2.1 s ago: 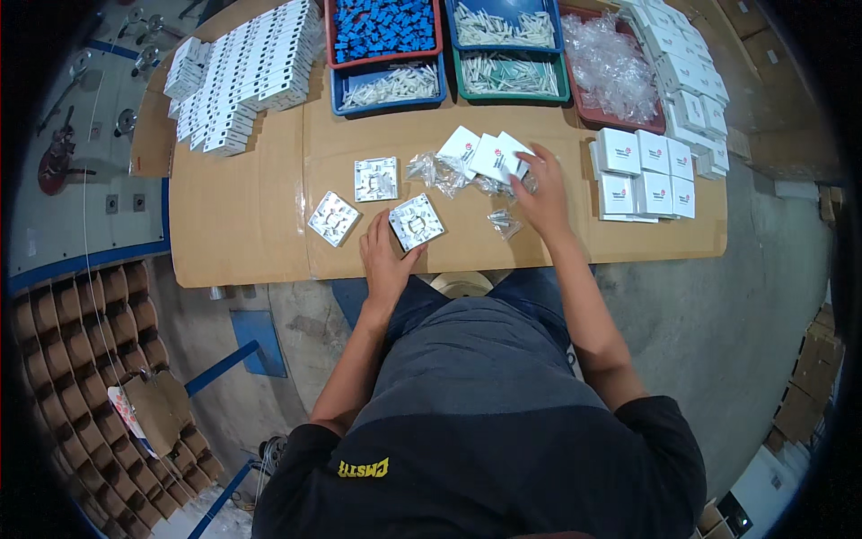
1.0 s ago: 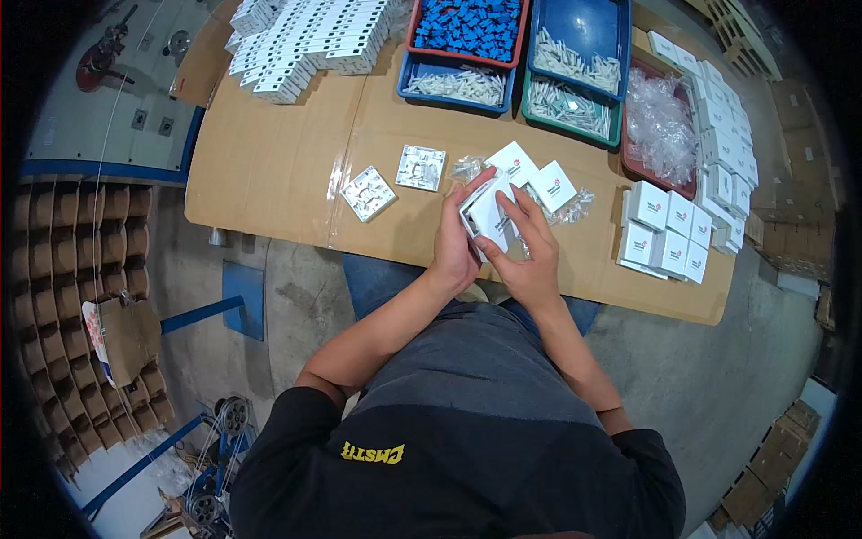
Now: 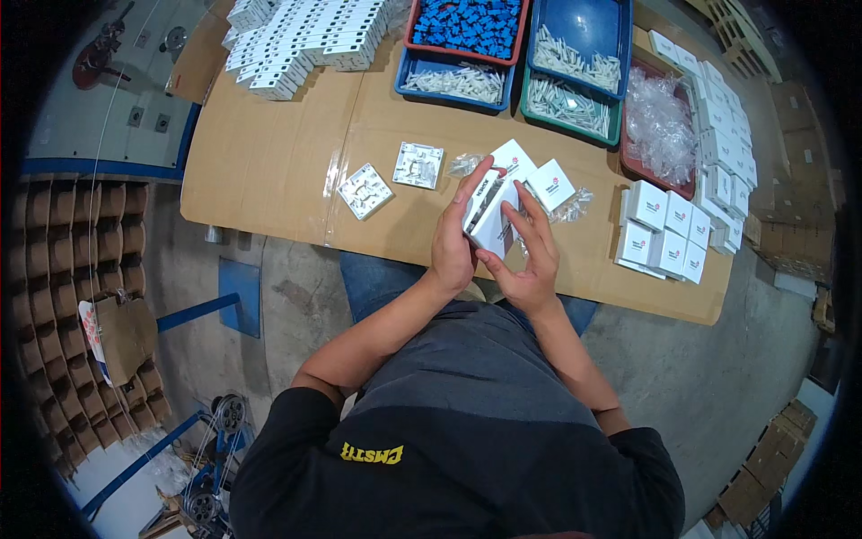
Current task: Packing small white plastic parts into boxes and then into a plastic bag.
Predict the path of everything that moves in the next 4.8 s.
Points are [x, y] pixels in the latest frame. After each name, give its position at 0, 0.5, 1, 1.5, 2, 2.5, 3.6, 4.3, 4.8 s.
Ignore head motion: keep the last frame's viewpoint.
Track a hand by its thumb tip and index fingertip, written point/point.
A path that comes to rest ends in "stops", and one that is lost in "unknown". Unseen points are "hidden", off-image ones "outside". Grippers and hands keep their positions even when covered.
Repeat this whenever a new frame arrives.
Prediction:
white plastic box base: [481, 205] [480, 208] [470, 221] [471, 232] [475, 228] [491, 241] [505, 248] [631, 265] hidden
white box lid with logo: [496, 218] [497, 220] [513, 232] [494, 235] [495, 234] [501, 244] [556, 251] [646, 248] [639, 245]
left hand: [459, 191]/[492, 163] [458, 190]/[492, 163] [457, 178]/[498, 190] [460, 181]/[503, 198] [484, 224]/[495, 214] [501, 254]/[506, 238] [513, 243]/[517, 202] [465, 236]/[470, 220] [380, 221]/[350, 197]
right hand: [478, 253]/[504, 204] [478, 257]/[504, 205] [500, 268]/[503, 215] [485, 270]/[484, 219] [493, 264]/[492, 218] [509, 190]/[504, 206] [529, 259]/[531, 250] [630, 268]/[627, 266] [589, 237]/[596, 230]

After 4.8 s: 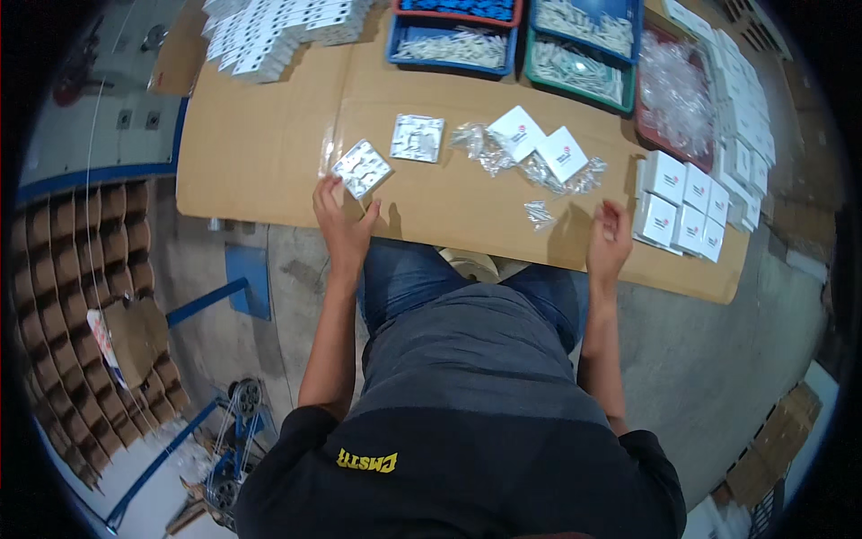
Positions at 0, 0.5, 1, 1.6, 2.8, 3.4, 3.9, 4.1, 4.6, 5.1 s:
white plastic box base: [361, 168] [356, 169] [428, 178] [456, 181] [448, 174] [447, 179] [445, 187] [446, 193] [462, 181] [488, 212]
white box lid with logo: [562, 154] [553, 152] [586, 173] [479, 186] [470, 192] [464, 194] [463, 195] [460, 198] [464, 177] [493, 203]
left hand: [377, 201]/[343, 179] [358, 187]/[331, 159] [394, 175]/[421, 120] [414, 158]/[465, 132] [444, 180]/[455, 138] [410, 167]/[456, 135] [468, 203]/[455, 146] [467, 207]/[451, 147] [438, 183]/[425, 144] [474, 215]/[470, 189]
right hand: [601, 210]/[608, 202] [543, 162]/[557, 133] [622, 160]/[580, 133] [466, 206]/[486, 156] [468, 230]/[473, 170] [457, 235]/[466, 173] [466, 241]/[461, 182] [466, 245]/[460, 188] [490, 198]/[491, 169] [493, 230]/[494, 197]

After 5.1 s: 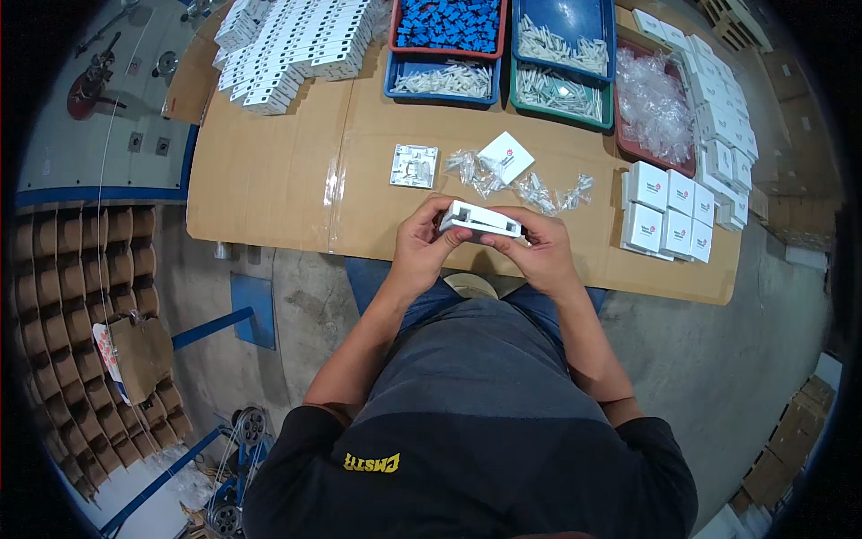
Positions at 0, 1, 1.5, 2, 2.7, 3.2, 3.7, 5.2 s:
white plastic box base: [482, 226] [630, 248] [643, 243] hidden hidden hidden hidden hidden
white plastic box base: [414, 166] [414, 166] [414, 166] [414, 166] [439, 183] [443, 184] [448, 183] [449, 199]
white box lid with logo: [485, 216] [636, 242] [650, 228] stops
white box lid with logo: [505, 158] [505, 158] [505, 158] [505, 156] [516, 160] [538, 158] [499, 176] [473, 200]
left hand: [470, 230]/[465, 207] [467, 207]/[457, 173] [407, 201]/[378, 163] [420, 198]/[396, 145] [431, 209]/[452, 156] [434, 207]/[452, 154] [449, 207]/[457, 157] [432, 165]/[479, 172]
right hand: [487, 243]/[487, 213] [633, 261]/[629, 259] [646, 246]/[639, 252] [527, 177]/[529, 157] [513, 179]/[525, 146] [541, 171]/[546, 147] [520, 178]/[496, 169] [469, 237]/[465, 180]

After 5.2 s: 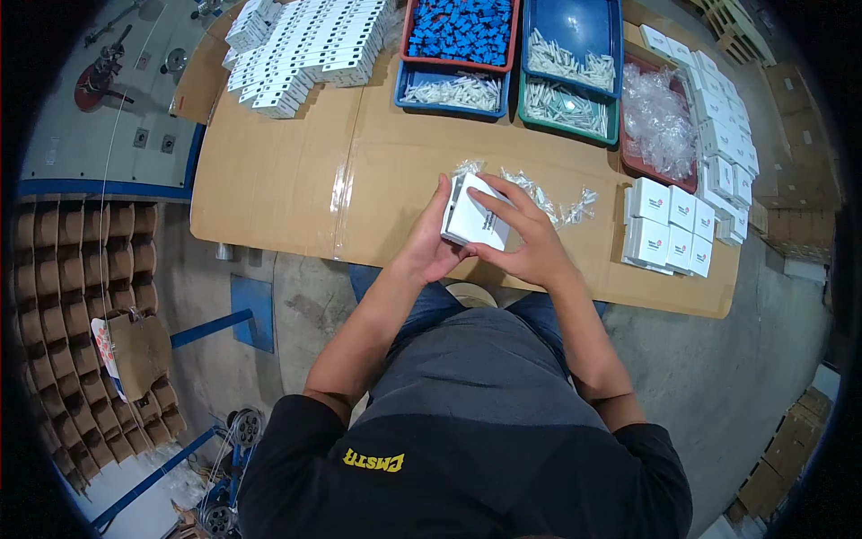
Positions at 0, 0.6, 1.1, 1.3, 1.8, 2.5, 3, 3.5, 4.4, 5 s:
white plastic box base: [457, 212] [463, 217] [469, 214] [484, 226] [479, 207] [500, 228] [523, 262] [600, 253] hidden hidden
white box lid with logo: [481, 213] [482, 216] [486, 217] [494, 229] [482, 203] [502, 220] [527, 258] [602, 245] [611, 241] [611, 241]
left hand: [441, 177]/[486, 186] [449, 176]/[492, 179] [484, 220]/[492, 204] [497, 237]/[505, 219] [478, 217]/[481, 197] [490, 232]/[491, 210] [524, 255]/[521, 225] [551, 243]/[559, 213] [449, 221]/[434, 189] [450, 202]/[451, 189]
right hand: [475, 249]/[473, 193] [476, 253]/[473, 198] [488, 239]/[489, 193] [501, 189]/[503, 189] [518, 194]/[521, 186] [507, 248]/[512, 228] [536, 277]/[540, 266] [597, 269]/[593, 267] [585, 195]/[587, 196] [595, 194]/[583, 180]

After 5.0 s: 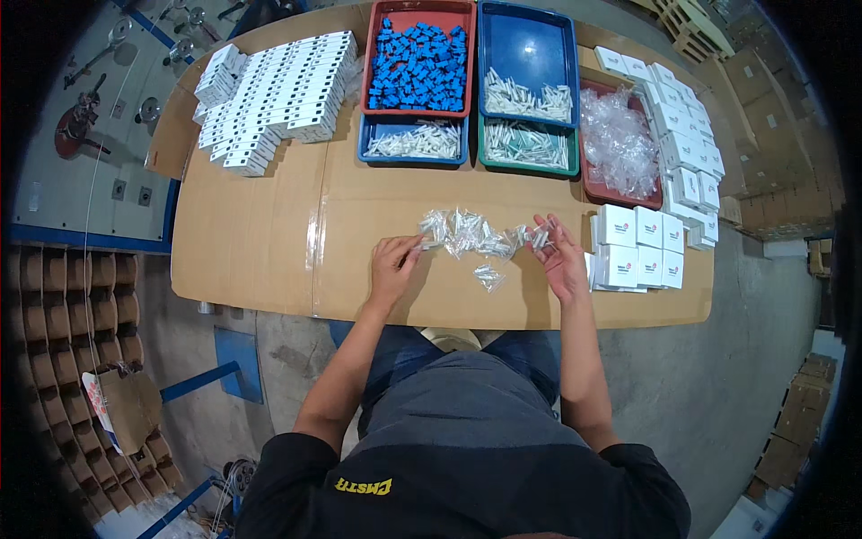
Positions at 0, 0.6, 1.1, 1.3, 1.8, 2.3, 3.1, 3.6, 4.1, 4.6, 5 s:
small clear plastic bag: [540, 237] [504, 201] [459, 208] [450, 210] [448, 223] [469, 228] [535, 206] [482, 136] [568, 131] hidden hidden
small clear bag of parts: [426, 243] [406, 239] [408, 232] [421, 228] [426, 230] [436, 228] [403, 240] [401, 274] [405, 271] [416, 273] [417, 276]
left hand: [421, 253]/[420, 240] [402, 236]/[404, 234] [420, 219]/[423, 215] [444, 217]/[448, 213] [442, 221]/[441, 222] [457, 215]/[459, 220] [403, 222]/[404, 219] [398, 255]/[406, 256] [400, 266]/[405, 262] [414, 260]/[414, 269] [415, 262]/[414, 271]
right hand: [561, 229]/[548, 216] [516, 185]/[514, 192] [460, 201]/[464, 202] [451, 212]/[457, 209] [455, 240]/[454, 221] [469, 239]/[470, 231] [531, 205]/[532, 195] [495, 135]/[488, 133] [574, 134]/[565, 132] [548, 135]/[552, 134] [535, 126]/[539, 124]

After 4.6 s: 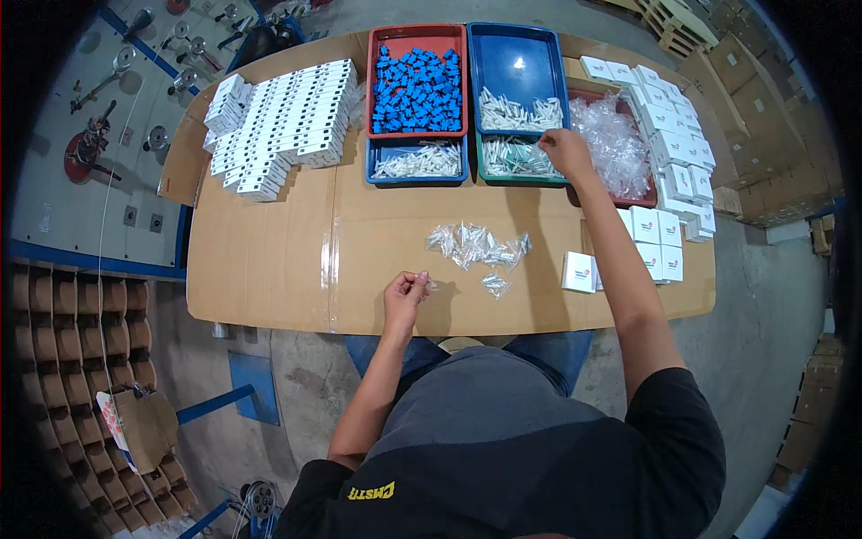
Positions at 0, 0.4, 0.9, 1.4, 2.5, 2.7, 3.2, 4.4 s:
small clear bag of parts: [427, 284] [427, 288] [431, 286] [432, 287] [448, 271] [450, 285] [453, 277] [426, 276]
left hand: [425, 272]/[424, 281] [425, 274]/[425, 283] [427, 277]/[428, 285] [427, 273]/[430, 282] [439, 261]/[444, 259] [443, 270]/[444, 263] [442, 268]/[446, 267] [416, 268]/[419, 265]
right hand: [542, 145]/[546, 144] [530, 138]/[534, 136] [537, 137]/[540, 136] [539, 135]/[539, 133] [478, 257]/[473, 249] [455, 278]/[450, 274] [466, 267]/[462, 260] [449, 191]/[445, 177]

